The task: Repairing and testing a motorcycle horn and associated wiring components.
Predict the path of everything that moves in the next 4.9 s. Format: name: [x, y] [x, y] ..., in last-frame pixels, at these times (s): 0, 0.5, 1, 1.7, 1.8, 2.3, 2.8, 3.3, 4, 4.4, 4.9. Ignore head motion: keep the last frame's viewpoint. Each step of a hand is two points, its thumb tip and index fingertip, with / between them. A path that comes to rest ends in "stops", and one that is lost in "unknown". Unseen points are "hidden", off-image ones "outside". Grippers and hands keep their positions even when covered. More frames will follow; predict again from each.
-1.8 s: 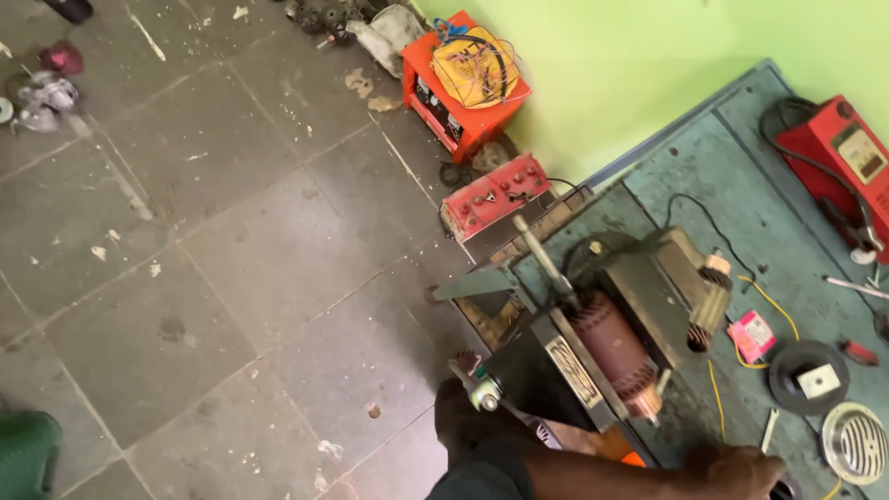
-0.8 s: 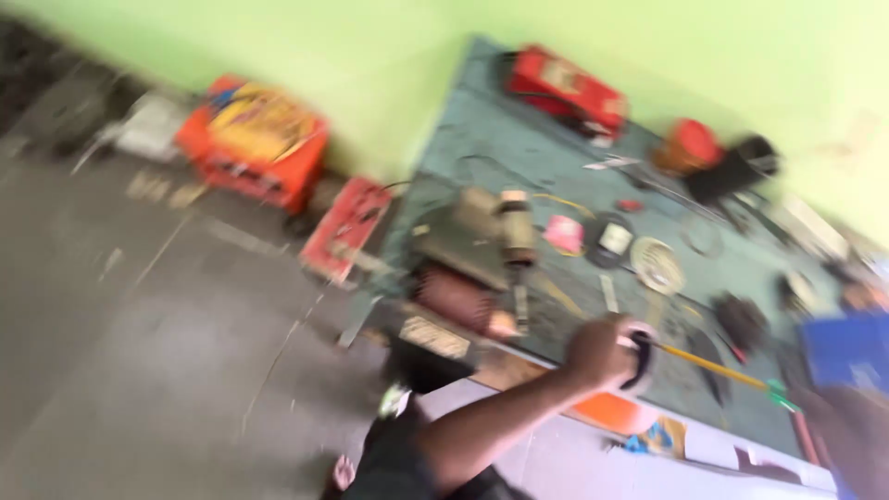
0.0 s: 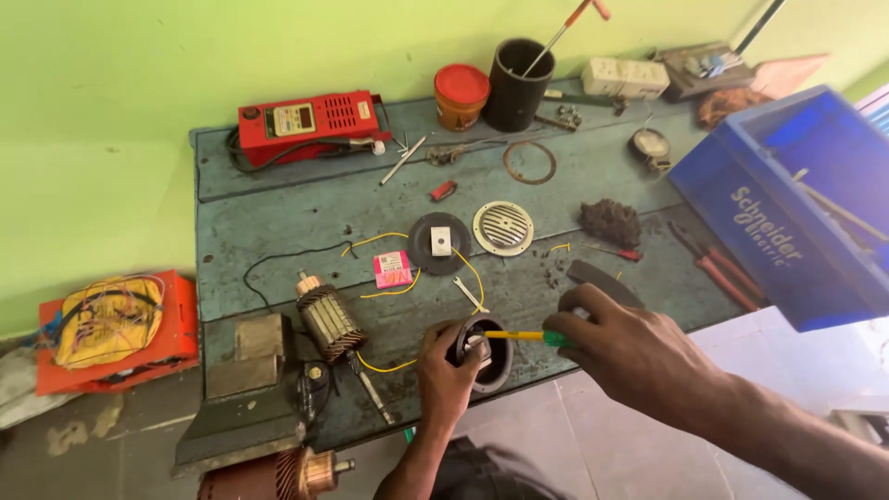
black horn housing with yellow wires: [479, 353] [483, 357] [480, 337] [473, 324] [470, 317] [473, 323] [477, 320] [485, 318] [495, 309] [499, 305] [499, 303]
yellow screwdriver shaft: [511, 335] [535, 295] [549, 326] [567, 308] [560, 318] [548, 300] [545, 293] [552, 286] [563, 332] [567, 321] [565, 318]
green screwdriver handle: [558, 339] [572, 291] [614, 310] [640, 308] [632, 316] [613, 312] [599, 297] [603, 292] [638, 341] [642, 332] [624, 330]
left hand: [477, 348]/[467, 322] [448, 339]/[454, 323] [449, 344]/[448, 332] [471, 327]/[444, 318] [485, 326]/[441, 315] [467, 318]/[433, 313] [469, 313]/[425, 312] [480, 311]/[432, 303] [501, 316]/[456, 290] [502, 308]/[458, 286] [502, 303]/[460, 280]
right hand: [561, 360]/[561, 330] [583, 302]/[573, 284] [611, 323]/[597, 306] [634, 313]/[615, 304] [628, 321]/[608, 310] [607, 315]/[594, 298] [611, 310]/[592, 294] [621, 309]/[595, 290] [626, 345]/[614, 318] [625, 335]/[616, 315] [623, 332]/[607, 319]

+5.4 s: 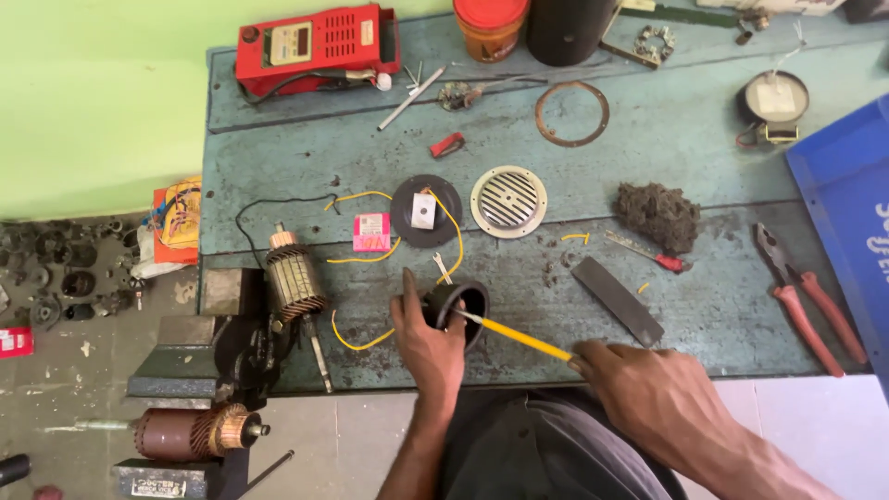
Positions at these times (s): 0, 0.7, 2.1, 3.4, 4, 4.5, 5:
black horn housing with yellow wires: [457, 312] [458, 310] [455, 313] [431, 303] [455, 314] [460, 295] [454, 308]
yellow screwdriver shaft: [521, 336] [480, 300] [503, 305] [505, 270] stops
green screwdriver handle: [583, 362] [540, 307] hidden [578, 334] stops
left hand: [461, 304]/[404, 266] [457, 298]/[405, 259] [454, 302]/[411, 268] [434, 323]/[412, 286] [472, 357]/[456, 303] [453, 320]/[435, 282] [440, 329]/[425, 295]
right hand: [578, 375]/[577, 345] [556, 335]/[545, 299] [593, 338]/[565, 301] [425, 295]/[429, 286] [469, 306]/[466, 296] [495, 302]/[490, 298] [488, 323]/[492, 308]

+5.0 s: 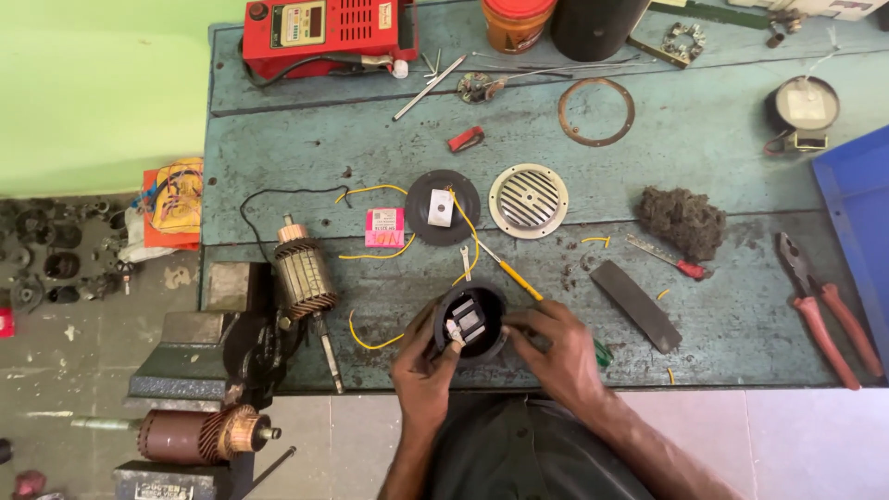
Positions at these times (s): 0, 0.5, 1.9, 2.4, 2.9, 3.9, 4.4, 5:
black horn housing with yellow wires: [471, 321] [471, 324] [480, 343] [477, 337] [482, 333] [480, 344] [469, 343] [468, 339]
yellow screwdriver shaft: [517, 276] [517, 276] [517, 276] [517, 276] [517, 276] [540, 279] [776, 290] [660, 290]
green screwdriver handle: [601, 354] [601, 354] [601, 354] [601, 354] [601, 354] [643, 356] [670, 358] [485, 387]
left hand: [457, 342]/[441, 307] [465, 346]/[451, 308] [457, 320]/[451, 305] [464, 329]/[450, 307] [466, 331]/[456, 308] [462, 329]/[442, 304] [455, 328]/[437, 305] [498, 393]/[499, 363]
right hand: [506, 337]/[510, 322] [463, 332]/[465, 315] [501, 332]/[511, 310] [504, 331]/[509, 313] [509, 324]/[517, 309] [573, 319]/[571, 290] [717, 339]/[711, 298] [625, 321]/[615, 308]

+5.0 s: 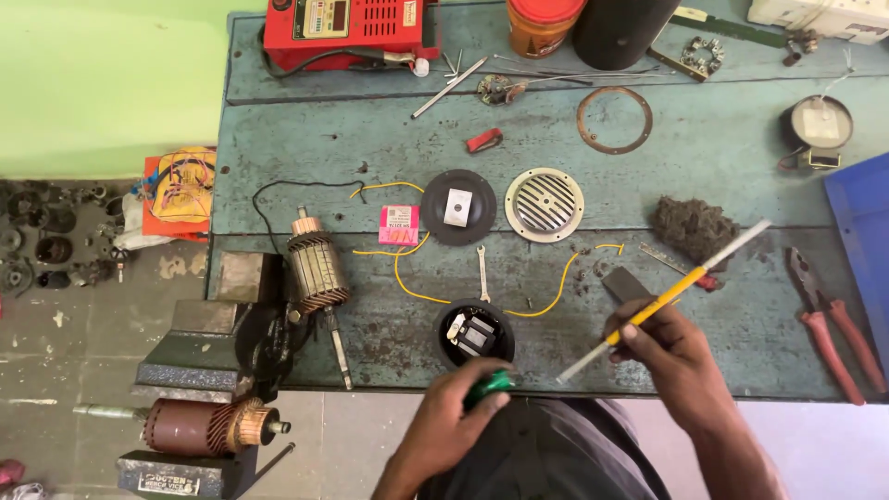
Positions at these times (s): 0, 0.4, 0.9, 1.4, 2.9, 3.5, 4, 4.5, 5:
black horn housing with yellow wires: [475, 336] [475, 336] [475, 336] [481, 350] [488, 348] stops
yellow screwdriver shaft: [664, 299] [677, 301] [690, 320] stops
green screwdriver handle: [489, 387] [550, 309] [627, 340] [619, 343] [619, 343] [619, 343] [619, 343] [619, 343] hidden
small red-handled screwdriver: [690, 274] [690, 274] [690, 274] [687, 277] [542, 357] [529, 349] [533, 349] [533, 344] [538, 324]
left hand: [505, 393]/[505, 364] [553, 349]/[573, 309] [609, 369]/[633, 357] [504, 383]/[442, 302] [499, 391]/[472, 299] stops
right hand: [629, 328]/[620, 315] [668, 345]/[679, 336] [711, 333]/[719, 323] [703, 298]/[705, 289] [526, 358]/[535, 347] [519, 348]/[522, 331] [523, 351]/[524, 333] [517, 342]/[518, 326] [536, 333]/[540, 324]

